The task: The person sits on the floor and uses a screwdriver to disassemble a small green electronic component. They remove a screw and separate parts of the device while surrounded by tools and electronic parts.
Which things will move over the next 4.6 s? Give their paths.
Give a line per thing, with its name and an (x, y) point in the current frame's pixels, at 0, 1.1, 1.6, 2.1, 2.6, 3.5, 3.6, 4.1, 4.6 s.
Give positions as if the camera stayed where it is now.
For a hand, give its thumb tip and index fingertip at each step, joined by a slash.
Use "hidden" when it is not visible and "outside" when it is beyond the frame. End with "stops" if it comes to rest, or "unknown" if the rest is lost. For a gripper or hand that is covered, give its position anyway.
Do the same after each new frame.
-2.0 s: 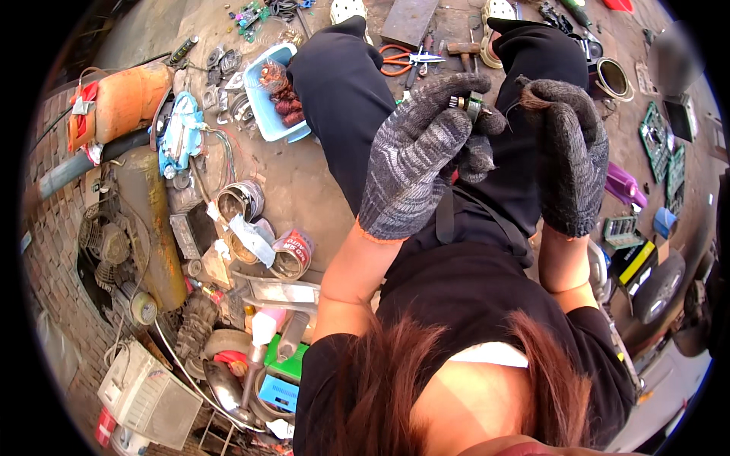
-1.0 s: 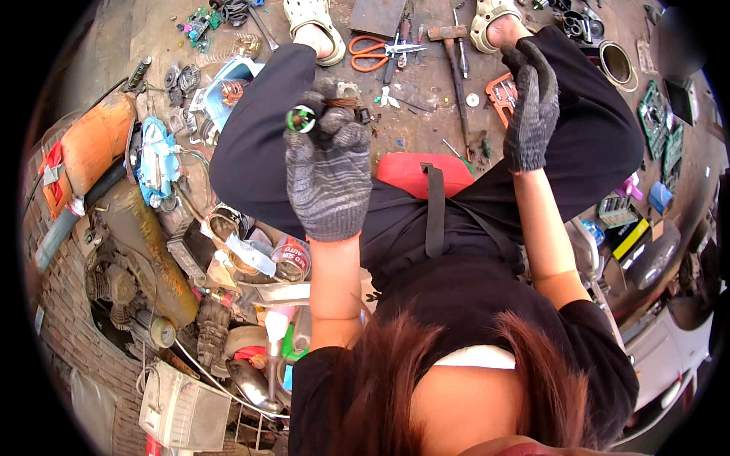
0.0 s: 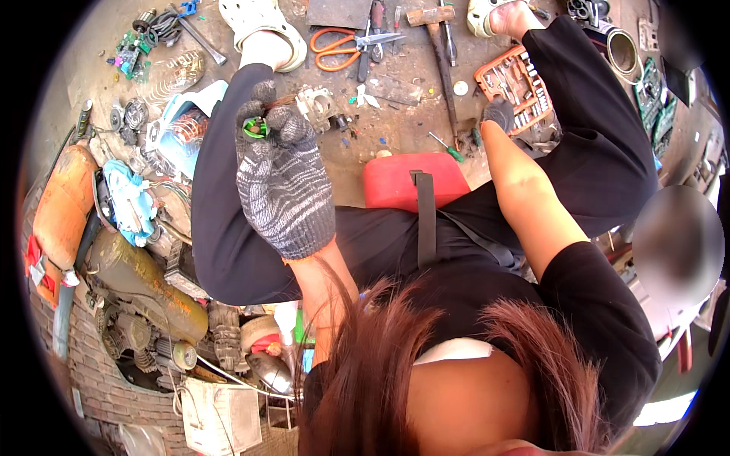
small green motor rotor: (255, 128) (271, 134) (266, 135) (243, 142) (361, 402) (396, 427) (395, 426) (397, 422) (400, 429)
bent screwdriver with black and yellow handle: hidden outside outside (45, 191) outside outside outside stops
bundle of copper wire: (285, 103) (289, 107) (280, 109) (315, 236) (388, 408) (424, 432) (423, 431) (426, 427) (429, 433)
left hand: (256, 152)/(254, 106) (266, 147)/(264, 114) (268, 108)/(268, 84) (240, 160)/(235, 120) (347, 416)/(351, 382) (386, 432)/(391, 422) (384, 431)/(391, 421) (386, 428)/(391, 416) (391, 442)/(400, 417)
right hand: (498, 98)/(498, 103) (407, 13)/(415, 9) outside outside (459, 330)/(455, 325) (465, 348)/(465, 358) (463, 349)/(462, 358) (458, 339)/(459, 354) (457, 340)/(459, 355)

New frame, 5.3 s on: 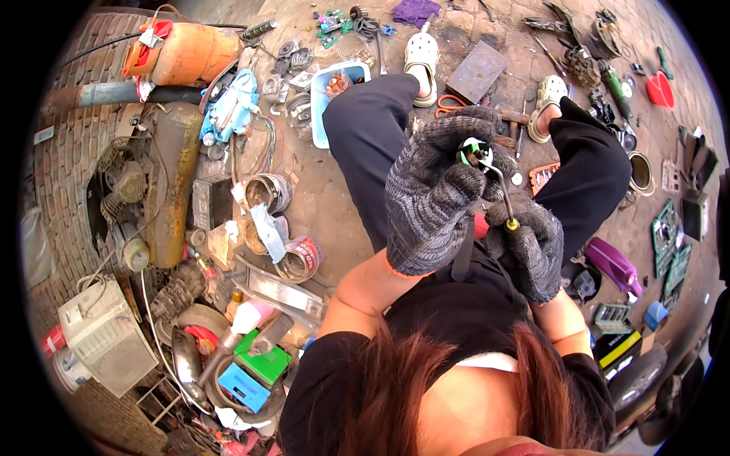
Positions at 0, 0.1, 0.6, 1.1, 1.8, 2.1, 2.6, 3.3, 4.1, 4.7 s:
small green motor rotor: (474, 154) (474, 155) (463, 143) (462, 140) (490, 161) (485, 154) (482, 152) (479, 152) (488, 151) (501, 160)
bent screwdriver with black and yellow handle: (510, 214) (509, 217) (503, 214) (507, 201) (544, 192) (558, 191) (544, 200) (527, 196) (511, 110) (490, 119)
bundle of copper wire: (504, 142) (503, 140) (486, 123) (484, 121) hidden hidden hidden hidden hidden hidden
left hand: (479, 176)/(477, 119) (478, 178)/(473, 118) (472, 164)/(457, 110) (476, 160)/(459, 108) (505, 196)/(495, 134) (500, 190)/(488, 127) (496, 186)/(482, 123) (494, 185)/(475, 123) (503, 177)/(487, 121) (500, 175)/(501, 138)
right hand: (508, 228)/(490, 217) (511, 227)/(485, 226) (489, 246)/(475, 231) (508, 214)/(491, 197) (535, 201)/(543, 168) (555, 203)/(550, 170) (548, 210)/(544, 181) (526, 206)/(522, 178) (528, 137)/(540, 110) (508, 163)/(513, 151)

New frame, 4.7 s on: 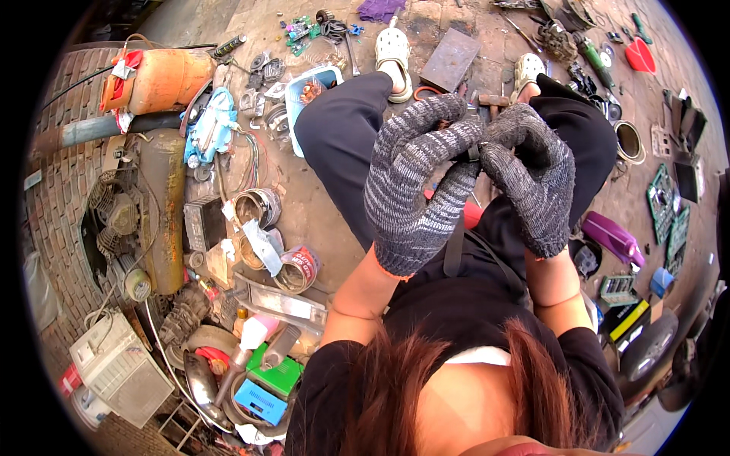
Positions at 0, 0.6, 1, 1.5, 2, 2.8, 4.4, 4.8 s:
small green motor rotor: (473, 152) (475, 154) (468, 149) (457, 144) (474, 154) (481, 123) (475, 140) (481, 162)
left hand: (474, 167)/(469, 129) (484, 177)/(460, 128) (466, 161)/(461, 131) (463, 158)/(446, 125) (477, 167)/(465, 136) (445, 129)/(440, 103) (482, 160)/(471, 127) (482, 169)/(476, 144)
right hand: (481, 154)/(486, 140) (502, 160)/(505, 149) (529, 137)/(525, 120) (496, 170)/(484, 139) (510, 164)/(510, 144) (523, 122)/(517, 106) (585, 163)/(560, 156) (583, 108)/(553, 84)

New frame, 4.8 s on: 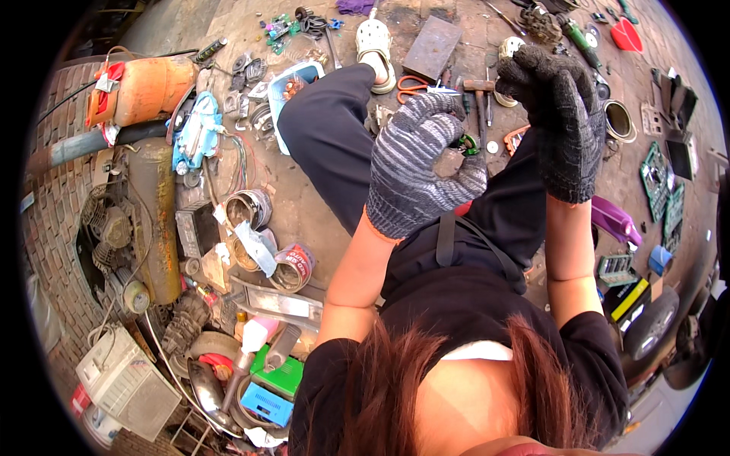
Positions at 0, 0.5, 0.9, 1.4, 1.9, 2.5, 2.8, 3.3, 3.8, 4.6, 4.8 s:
small green motor rotor: (467, 145) (456, 153) (438, 147) (449, 124) (451, 138) (446, 134) hidden hidden hidden hidden hidden
left hand: (469, 152)/(460, 126) (463, 170)/(455, 136) (439, 157)/(433, 130) (447, 146)/(440, 109) (449, 156)/(442, 119) (441, 147)/(433, 120) (405, 127)/(403, 110) (440, 120)/(444, 103) (457, 122)/(453, 100) (483, 122)/(483, 105) (467, 117)/(467, 103)
right hand: (569, 83)/(536, 61) (563, 68)/(543, 52) (512, 128)/(504, 88) (475, 153)/(471, 131) (489, 132)/(490, 114) (528, 121)/(531, 102) (530, 100)/(532, 88) (510, 123)/(512, 112) (490, 168)/(486, 151) (502, 174)/(500, 153) (514, 155)/(520, 110)

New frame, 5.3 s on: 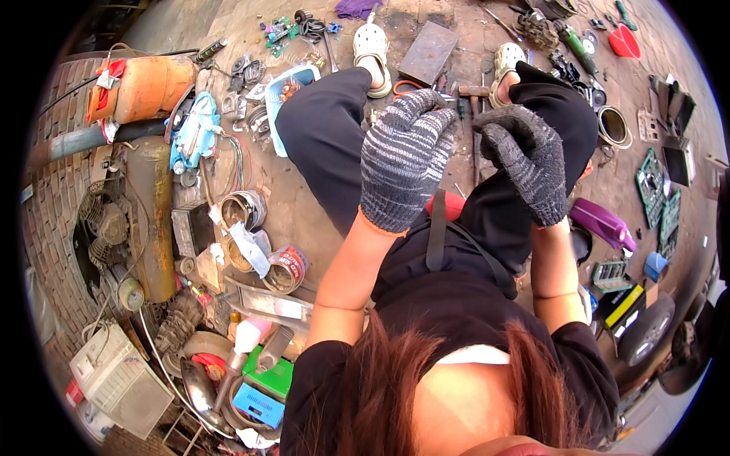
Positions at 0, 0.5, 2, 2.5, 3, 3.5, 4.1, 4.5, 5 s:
bundle of copper wire: hidden hidden (455, 146) (449, 127) (455, 129) (462, 142) (469, 146) (457, 135) (454, 140)
left hand: (449, 126)/(449, 113) (450, 143)/(464, 128) (438, 139)/(444, 124) (440, 139)/(446, 128) (415, 137)/(407, 120) (441, 156)/(454, 140) (443, 151)/(444, 125) (439, 148)/(439, 129) (445, 141)/(445, 125)
right hand: (493, 127)/(481, 122) (479, 128)/(478, 105) (473, 153)/(478, 139) (466, 139)/(469, 122) (473, 135)/(471, 127) (470, 148)/(463, 145) (482, 138)/(474, 125) (473, 135)/(473, 118) (466, 131)/(468, 112)

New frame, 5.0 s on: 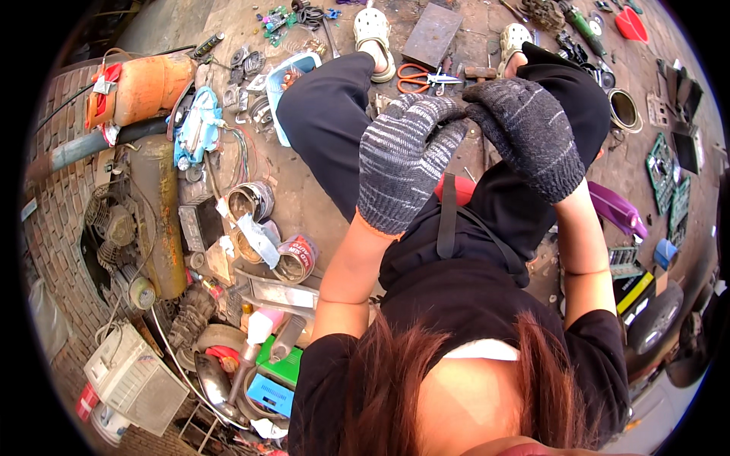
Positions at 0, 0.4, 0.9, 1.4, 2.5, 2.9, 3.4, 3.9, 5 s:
bundle of copper wire: (463, 125) (460, 129) (471, 136) (475, 135) (467, 125) (464, 122) (458, 114) (451, 111) (469, 143)
left hand: (454, 126)/(453, 109) (441, 131)/(438, 113) (444, 133)/(450, 117) (447, 134)/(450, 114) (429, 114)/(422, 99) (440, 129)/(431, 110) (438, 128)/(429, 109) (435, 125)/(428, 109) (441, 142)/(432, 120)
right hand: (475, 116)/(476, 95) (491, 126)/(488, 105) (495, 126)/(488, 100) (479, 126)/(472, 101) (464, 151)/(459, 135) (468, 128)/(468, 113) (468, 149)/(466, 133) (467, 149)/(466, 132) (469, 130)/(469, 112)

